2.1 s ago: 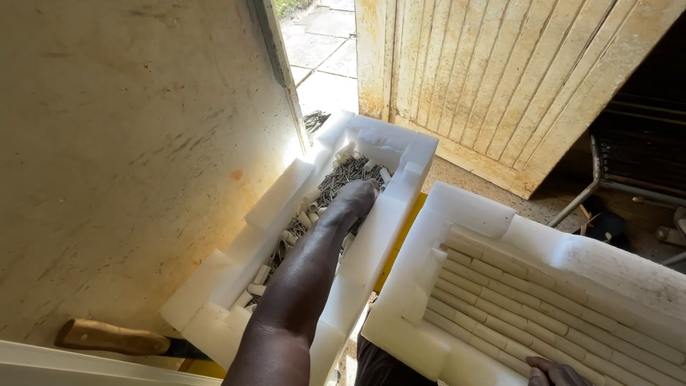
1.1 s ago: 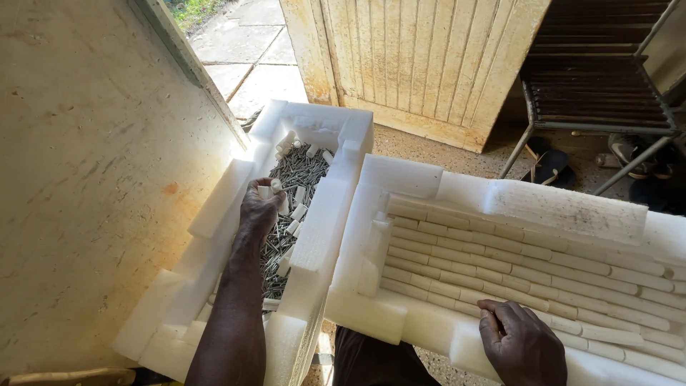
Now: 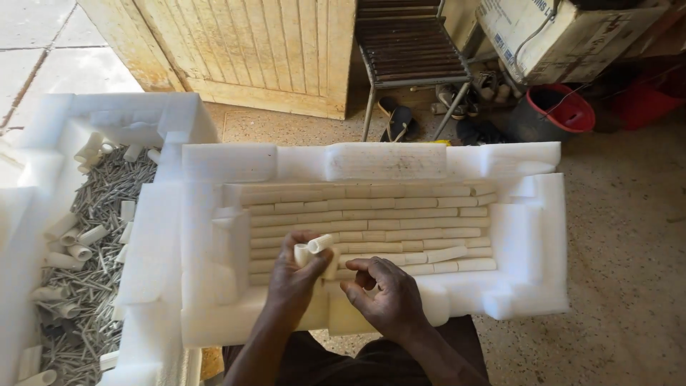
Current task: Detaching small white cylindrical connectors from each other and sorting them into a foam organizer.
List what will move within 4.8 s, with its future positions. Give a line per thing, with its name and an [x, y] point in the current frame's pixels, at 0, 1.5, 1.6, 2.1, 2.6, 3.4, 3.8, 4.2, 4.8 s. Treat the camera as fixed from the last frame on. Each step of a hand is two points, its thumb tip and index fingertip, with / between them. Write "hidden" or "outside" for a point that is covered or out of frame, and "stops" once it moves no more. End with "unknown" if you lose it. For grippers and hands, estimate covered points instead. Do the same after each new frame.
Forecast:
white cylindrical connector: [331, 265] [486, 248] [485, 247] [481, 252] [483, 253] stops
white cylindrical connector: [320, 243] [331, 249] [332, 249] [334, 250] [334, 248] [326, 250] [325, 251] [336, 255] [349, 263]
white cylindrical connector: [302, 255] [315, 261] [317, 261] [319, 261] [318, 259] [312, 261] [308, 261] [320, 259] [328, 265]
left hand: [329, 252]/[316, 243] [334, 256]/[330, 248] [334, 257]/[330, 249] [335, 257]/[332, 249] [336, 255]/[331, 246] [318, 248]/[329, 246] [319, 249]/[326, 247] [333, 255]/[336, 254] [342, 259]/[346, 251]
right hand: [346, 285]/[349, 266] [499, 236]/[499, 235] [501, 241]/[504, 240] [486, 241]/[469, 242] [459, 255]/[447, 249] [403, 259]/[396, 253] [329, 285]/[333, 270] [335, 275]/[344, 259] [343, 274]/[348, 255]

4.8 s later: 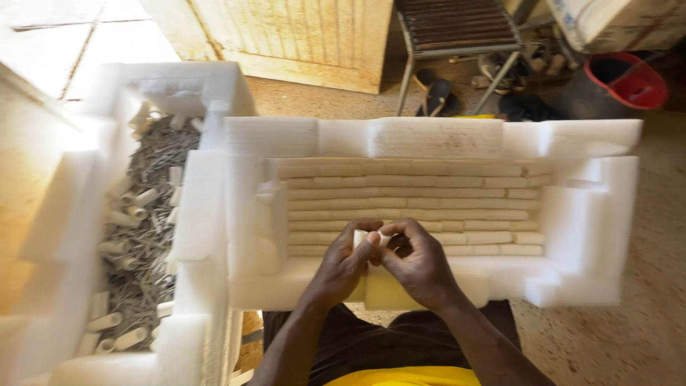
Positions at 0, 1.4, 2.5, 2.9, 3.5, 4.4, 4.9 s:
white cylindrical connector: [381, 238] [331, 244] [325, 228] hidden hidden hidden hidden
white cylindrical connector: [360, 239] hidden [341, 272] [355, 251] [376, 221] [506, 228] hidden
left hand: [374, 233]/[378, 226] [311, 229]/[351, 233] [342, 276]/[355, 277] [318, 248]/[345, 239] [360, 266]/[357, 238] [371, 268]/[371, 262] [375, 272]/[374, 267]
right hand: [374, 249]/[380, 230] [343, 263]/[338, 238] [336, 235]/[336, 226] [346, 246]/[341, 240] [382, 233]/[383, 216] [503, 232]/[492, 216] unknown

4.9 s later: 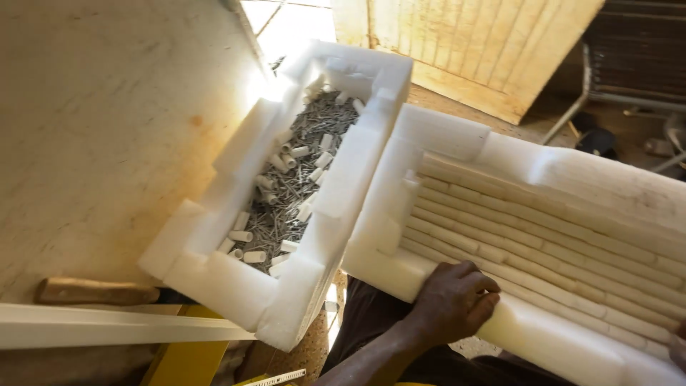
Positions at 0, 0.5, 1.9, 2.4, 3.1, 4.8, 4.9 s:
left hand: [498, 296]/[496, 292] [491, 288]/[492, 288] [308, 175]/[314, 162] [312, 133]/[309, 129] [297, 151]/[301, 138] [297, 178]/[304, 166] [306, 189]/[313, 178]

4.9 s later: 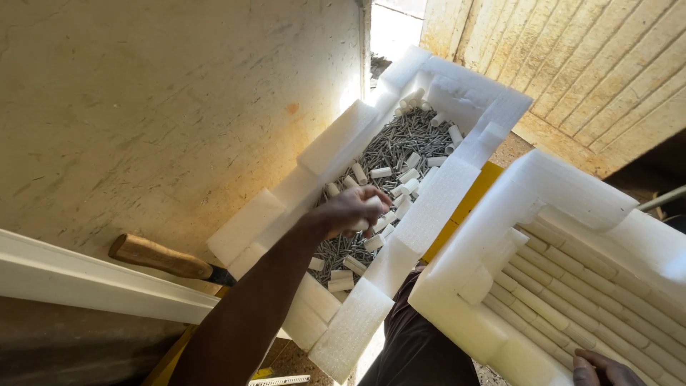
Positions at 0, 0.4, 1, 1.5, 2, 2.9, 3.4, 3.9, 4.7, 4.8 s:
white cylindrical connector: [375, 205] [377, 212] [362, 196] [568, 340] [627, 363] hidden hidden hidden hidden hidden
white cylindrical connector: [360, 224] [354, 210] [344, 188] [569, 331] [595, 355] [618, 365] outside outside outside outside
white cylindrical connector: hidden hidden hidden hidden hidden [544, 366] [540, 357] [530, 353] stops
left hand: [382, 216]/[389, 205] [386, 228]/[379, 206] [365, 188]/[357, 187] [567, 331]/[551, 324] [594, 360]/[575, 350] [584, 307]/[589, 363] [583, 311]/[580, 332] [571, 308]/[574, 332] [575, 316]/[576, 336] [578, 318]/[576, 337]

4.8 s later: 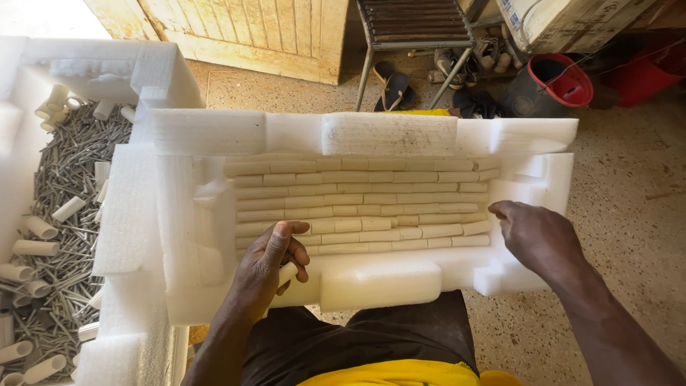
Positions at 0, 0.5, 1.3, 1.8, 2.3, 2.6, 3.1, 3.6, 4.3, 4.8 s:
white cylindrical connector: [286, 273] [285, 273] [280, 282] [403, 222] [398, 217] stops
left hand: [283, 224]/[310, 231] [284, 225]/[310, 229] [258, 222]/[306, 226] [283, 230]/[307, 227] [298, 235]/[313, 230] [300, 242]/[310, 233] [84, 349]/[118, 286] [49, 271]/[58, 259] [121, 195]/[119, 164] [43, 205]/[50, 195]
right hand: [500, 220]/[491, 208] [499, 226]/[480, 213] [276, 289]/[272, 275] [400, 229]/[399, 215] [401, 226]/[396, 213] [348, 245]/[343, 236] [345, 239]/[345, 229] stops

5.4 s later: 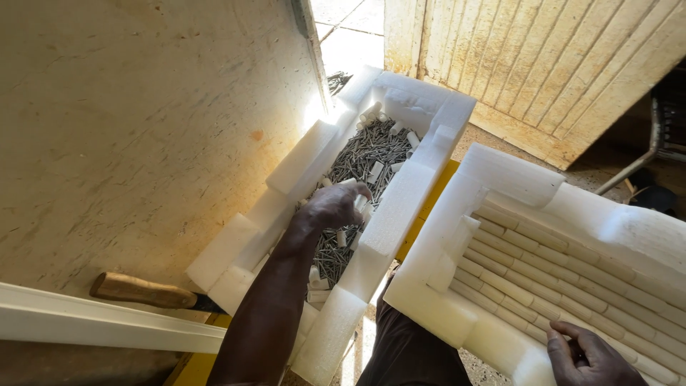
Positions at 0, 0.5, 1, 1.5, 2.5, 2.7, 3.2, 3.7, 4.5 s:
white cylindrical connector: [362, 206] [370, 203] [371, 187] [473, 242] outside outside outside outside hidden
white cylindrical connector: hidden hidden hidden [441, 252] [514, 309] [515, 309] [525, 319] outside hidden
white cylindrical connector: hidden hidden hidden [429, 263] hidden hidden hidden hidden [483, 290]
left hand: [364, 218]/[369, 201] [362, 207]/[362, 208] [367, 192]/[361, 183] [452, 251]/[454, 228] [535, 328]/[518, 301] [537, 330]/[526, 304] [518, 334]/[538, 296] [528, 326]/[537, 285] [487, 250]/[506, 255]
right hand: [554, 336]/[553, 325] [549, 334]/[549, 323] [548, 333]/[547, 323] [546, 339]/[558, 324] outside outside/[677, 371] [543, 342]/[548, 321] outside [635, 366]/[633, 349]

